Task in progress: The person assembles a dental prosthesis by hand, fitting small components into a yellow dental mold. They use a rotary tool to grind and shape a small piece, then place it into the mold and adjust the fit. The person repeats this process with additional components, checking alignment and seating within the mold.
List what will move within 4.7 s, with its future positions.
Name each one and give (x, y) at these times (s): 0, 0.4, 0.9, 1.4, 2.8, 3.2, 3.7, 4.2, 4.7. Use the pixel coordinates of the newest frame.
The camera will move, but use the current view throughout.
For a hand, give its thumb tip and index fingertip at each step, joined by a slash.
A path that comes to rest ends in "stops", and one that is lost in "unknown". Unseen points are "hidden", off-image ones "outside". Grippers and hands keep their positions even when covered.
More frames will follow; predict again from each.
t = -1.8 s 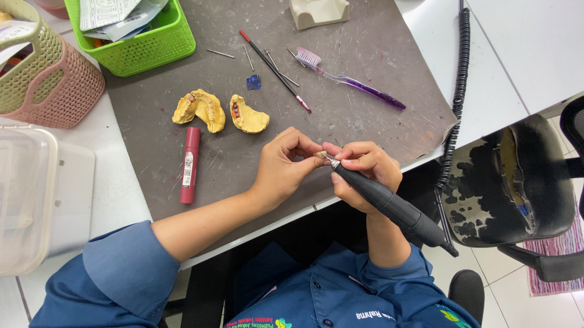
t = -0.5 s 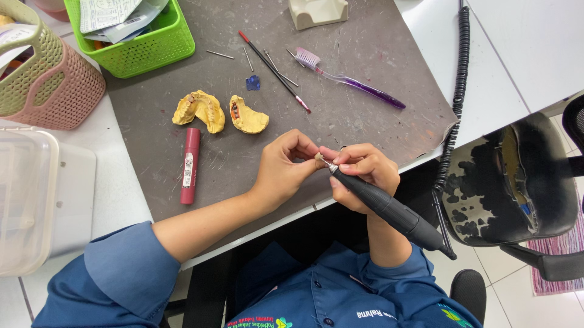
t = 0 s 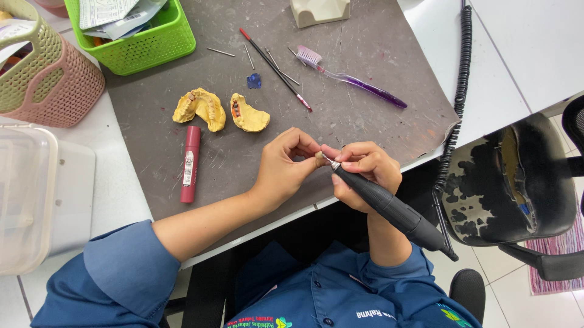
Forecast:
black rotary handpiece: (391, 208) (392, 208) (390, 209) (387, 209) (392, 207) (396, 202) (402, 195) (407, 188) (410, 185)
small tooth crown: (319, 156) (319, 155) (318, 154) (318, 153) (320, 155) (321, 157) (320, 153) (322, 149) (325, 144)
left hand: (325, 158)/(317, 153) (326, 158)/(319, 153) (324, 155)/(318, 152) (324, 155)/(318, 152) (331, 166)/(315, 156) (331, 168)/(317, 157) (332, 169)/(326, 151) (324, 147)/(328, 143) (327, 151)/(334, 143)
right hand: (334, 173)/(346, 165) (336, 173)/(348, 167) (332, 173)/(346, 166) (332, 173)/(345, 166) (337, 173)/(351, 165) (338, 174)/(350, 164) (346, 170)/(358, 158) (353, 165)/(366, 153) (357, 163)/(369, 152)

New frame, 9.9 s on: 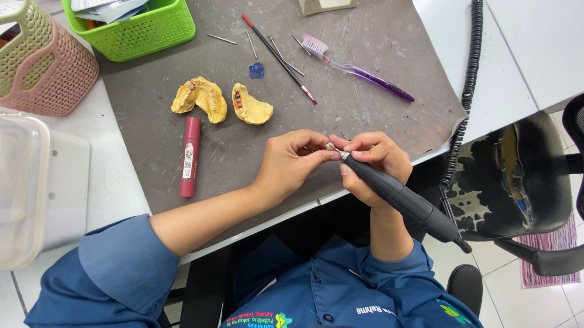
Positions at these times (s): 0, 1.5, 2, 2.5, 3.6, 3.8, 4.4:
black rotary handpiece: (403, 200) (409, 198) (408, 197) (405, 197) outside outside outside
left hand: (332, 155)/(332, 148) (334, 155)/(336, 149) (335, 158)/(335, 152) (333, 157)/(332, 149) (329, 143)/(336, 136) (328, 145)/(335, 137) (327, 142)/(317, 103)
right hand: (343, 163)/(356, 154) (349, 165)/(362, 157) (349, 164)/(363, 156) (344, 164)/(358, 156) outside outside outside

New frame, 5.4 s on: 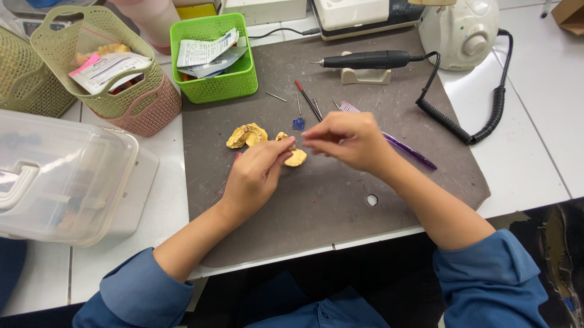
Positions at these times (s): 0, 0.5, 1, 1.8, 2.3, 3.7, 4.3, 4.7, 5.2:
small tooth crown: (294, 146) (289, 146) (315, 119) (294, 142) (292, 141) (292, 143) (293, 143) (295, 142) (292, 156)
small yellow dental mold: (293, 155) (293, 155) (295, 146) (296, 153) (297, 152) (296, 154) (296, 155) (297, 152) (290, 169)
left hand: (288, 155)/(291, 137) (285, 153)/(272, 112) (295, 172)/(302, 161) (287, 175)/(297, 165) (284, 172)/(297, 163) (285, 174)/(295, 166) (283, 174)/(295, 166) (280, 174)/(293, 166) (290, 163)/(288, 152)
right hand: (314, 144)/(310, 137) (299, 152)/(290, 135) (322, 124)/(315, 110) (307, 143)/(302, 136) (305, 142)/(301, 134) (300, 146)/(294, 136) (304, 147)/(295, 138) (309, 150)/(305, 130) (299, 163)/(299, 145)

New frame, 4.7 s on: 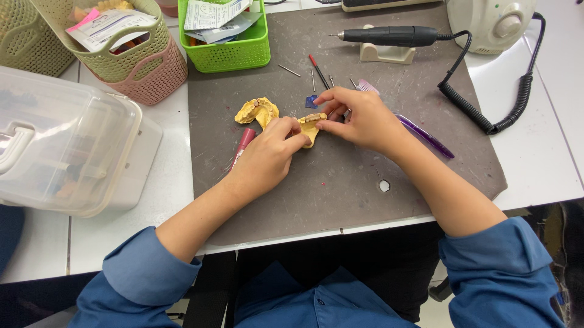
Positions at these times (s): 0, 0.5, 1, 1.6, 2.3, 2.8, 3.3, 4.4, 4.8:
small tooth crown: (308, 118) (303, 133) hidden hidden hidden hidden hidden hidden hidden
small yellow dental mold: (309, 128) (302, 146) (305, 145) (306, 147) (305, 146) (305, 146) (303, 143) (302, 150) (301, 149)
blue articulating paper square: (311, 101) (311, 101) (310, 96) (316, 130) (309, 128) (311, 127) (310, 126) (303, 126) (301, 126)
left hand: (291, 150)/(306, 143) (302, 140)/(301, 128) (308, 140)/(298, 136) (307, 140)/(299, 136) (297, 143)/(297, 136) (306, 142)/(296, 140) (301, 139)/(290, 141) stops
right hand: (322, 127)/(319, 105) (312, 140)/(312, 121) (314, 99)/(321, 95) (318, 125)/(314, 111) (314, 122)/(313, 115) (314, 122)/(313, 114) (314, 122)/(313, 115) (307, 125)/(307, 119) (306, 128)/(307, 121)

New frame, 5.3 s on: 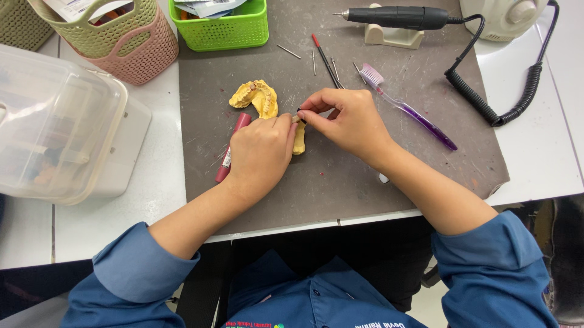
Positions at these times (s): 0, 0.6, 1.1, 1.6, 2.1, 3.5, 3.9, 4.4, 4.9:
blue articulating paper square: (299, 111) (298, 111) (301, 113) (300, 112) (301, 111) (314, 126) (319, 102) (313, 110) (316, 110)
right hand: (303, 114)/(304, 107) (305, 114)/(303, 104) (307, 115)/(306, 105) (307, 113)/(306, 104) (307, 118)/(309, 104) (319, 135)/(326, 136) (321, 109)/(325, 111) (315, 115)/(319, 116) (319, 117)/(321, 115)

